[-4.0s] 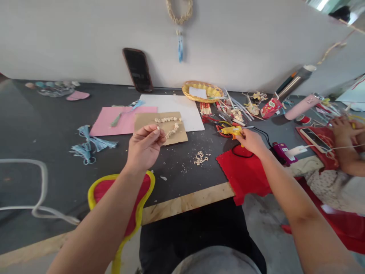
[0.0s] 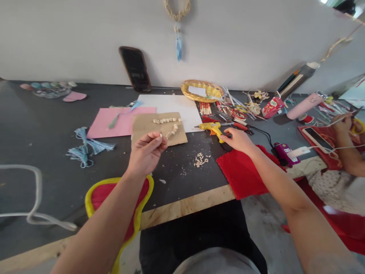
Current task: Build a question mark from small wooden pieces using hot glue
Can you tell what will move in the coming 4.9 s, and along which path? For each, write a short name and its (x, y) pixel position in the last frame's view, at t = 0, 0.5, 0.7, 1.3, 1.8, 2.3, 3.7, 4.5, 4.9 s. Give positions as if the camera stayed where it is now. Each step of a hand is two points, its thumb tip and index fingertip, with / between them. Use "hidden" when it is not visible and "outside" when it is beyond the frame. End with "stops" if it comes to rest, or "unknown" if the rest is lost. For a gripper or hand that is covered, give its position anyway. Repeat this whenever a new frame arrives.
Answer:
small glued cluster of wooden pieces: (161, 135) (161, 135) (160, 135) (159, 135) (159, 135) (165, 139) (181, 147) (188, 151) (189, 152)
red tassel: (208, 119) (208, 118) (209, 118) (209, 118) (223, 91) (133, 110) (131, 116) stops
left hand: (162, 138)/(160, 136) (163, 138)/(159, 136) (162, 138)/(159, 136) (161, 137)/(158, 135) (161, 137)/(159, 136) (166, 141)/(165, 140) (182, 149)/(181, 147) (189, 153)/(187, 151) (191, 153)/(188, 152)
right hand: (221, 137)/(224, 134) (216, 128)/(218, 130) (215, 126)/(218, 129) (220, 119)/(218, 119) (233, 100)/(231, 100) (161, 93)/(155, 80) (196, 157)/(194, 160) (192, 151)/(194, 153) (191, 152)/(195, 153)

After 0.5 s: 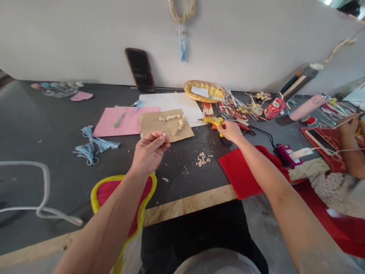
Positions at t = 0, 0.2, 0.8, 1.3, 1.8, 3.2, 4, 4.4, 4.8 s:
small glued cluster of wooden pieces: (164, 134) (163, 134) (162, 134) (162, 134) (169, 138) (184, 146) (190, 150) stops
red tassel: (211, 118) (211, 118) (212, 118) (226, 92) (138, 109) (135, 115) stops
left hand: (166, 136)/(163, 135) (166, 137)/(163, 135) (165, 136)/(162, 134) (165, 136)/(163, 135) (169, 140)/(168, 139) (185, 148)/(184, 146) (192, 152)/(190, 150) (194, 152)/(191, 152) (192, 153)/(191, 153)
right hand: (218, 128)/(220, 130) (217, 126)/(220, 129) (222, 119)/(220, 119) (235, 100)/(233, 101) (165, 93)/(159, 80) (198, 157)/(196, 160) (194, 150)/(196, 152) stops

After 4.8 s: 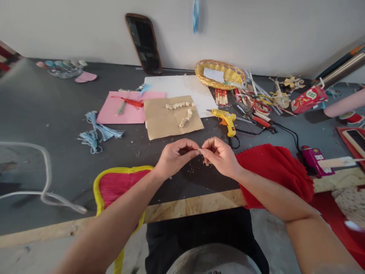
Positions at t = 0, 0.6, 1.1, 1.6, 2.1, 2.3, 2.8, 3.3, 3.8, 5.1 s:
yellow hot glue gun: (225, 117) (225, 117) (225, 117) (225, 117) (225, 117) (225, 117) (225, 117) (225, 118) (245, 97) (218, 136)
small glued cluster of wooden pieces: (199, 150) (199, 149) (199, 150) (199, 150) (200, 150) (200, 151) (199, 150) (195, 147) (194, 147) (187, 138)
left hand: (199, 151)/(198, 150) (199, 151)/(198, 150) (198, 151)/(198, 151) (199, 152)/(198, 152) (200, 154)/(199, 148) (201, 155)/(200, 149) (199, 153)/(199, 151) (196, 149)/(195, 147) (195, 148)/(194, 146) (188, 142)/(186, 139)
right hand: (200, 150)/(204, 150) (200, 151)/(202, 151) (201, 152)/(201, 152) (200, 151)/(201, 152) (200, 151)/(201, 152) (200, 151)/(201, 153) (200, 151)/(199, 151) (226, 132)/(234, 123) (249, 117)/(251, 111) (223, 147)/(217, 149)

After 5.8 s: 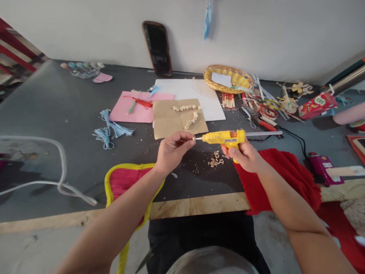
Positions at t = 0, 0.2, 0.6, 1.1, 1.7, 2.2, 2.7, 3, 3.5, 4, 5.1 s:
yellow hot glue gun: (226, 139) (226, 139) (231, 134) (237, 131) stops
small glued cluster of wooden pieces: (194, 139) (194, 139) (193, 138) (197, 142) (199, 144) (204, 149) (205, 150) (206, 151) (207, 153) stops
tiny wooden piece: hidden hidden hidden hidden (216, 155) (208, 149) (207, 150) (207, 150) (208, 153) (207, 154) hidden
left hand: (194, 142)/(193, 139) (194, 142)/(193, 138) (194, 141)/(193, 138) (198, 145)/(196, 142) (199, 146)/(198, 144) (204, 150)/(204, 150) (205, 150)/(206, 151) (205, 151)/(206, 151) (206, 154)/(207, 154) (206, 154)/(207, 153) (210, 157)/(208, 159)
right hand: (229, 149)/(225, 152) (228, 150)/(224, 152) (234, 139)/(228, 141) (241, 130)/(240, 131) (217, 153)/(216, 157) (210, 149)/(209, 151) (208, 151)/(208, 152) (207, 151)/(208, 152) (208, 154)/(205, 153) (208, 155)/(206, 154) (210, 157)/(207, 156)

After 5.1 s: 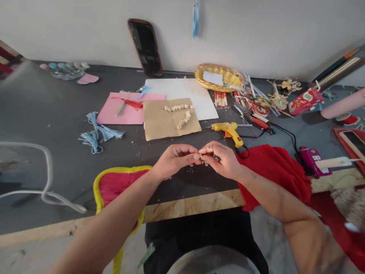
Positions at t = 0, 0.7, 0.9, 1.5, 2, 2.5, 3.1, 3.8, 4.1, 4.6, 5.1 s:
small glued cluster of wooden pieces: (200, 155) (200, 155) (200, 156) (200, 157) (200, 156) (199, 156) (192, 146) (192, 145) (192, 146) (198, 151) (199, 155)
left hand: (202, 156)/(201, 159) (201, 157)/(200, 158) (202, 158)/(200, 158) (204, 160)/(201, 161) (201, 159)/(199, 159) (199, 155)/(199, 158) (190, 146)/(192, 149) (190, 145)/(192, 147) (191, 146)/(193, 148) (198, 151)/(199, 154) (202, 156)/(201, 160)
right hand: (203, 156)/(199, 155) (203, 157)/(200, 155) (203, 158)/(200, 156) (202, 159)/(201, 158) (204, 157)/(201, 157) (206, 153)/(203, 152) (221, 135)/(227, 138) (218, 137)/(217, 147) (217, 139)/(220, 153) (202, 157)/(200, 148) (202, 158)/(200, 155)

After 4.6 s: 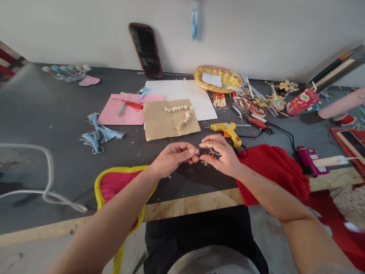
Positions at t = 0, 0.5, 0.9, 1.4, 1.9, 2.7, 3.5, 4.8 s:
yellow hot glue gun: (227, 129) (227, 129) (227, 129) (227, 129) (227, 129) (222, 124) (217, 134) (220, 130)
small glued cluster of wooden pieces: (197, 151) (199, 154) (198, 153) (199, 153) (182, 136) (186, 141) (185, 140) (184, 138)
left hand: (197, 150)/(198, 154) (201, 155)/(201, 159) (201, 155)/(200, 158) (199, 154)/(198, 155) (182, 137)/(183, 139) (187, 145)/(187, 144) (186, 142)/(186, 144) (185, 140)/(185, 142)
right hand: (201, 156)/(199, 147) (201, 157)/(199, 154) (201, 157)/(198, 155) (201, 157)/(198, 145) (230, 136)/(234, 132) (227, 140)/(224, 128) (226, 146)/(220, 137) (228, 139)/(222, 134)

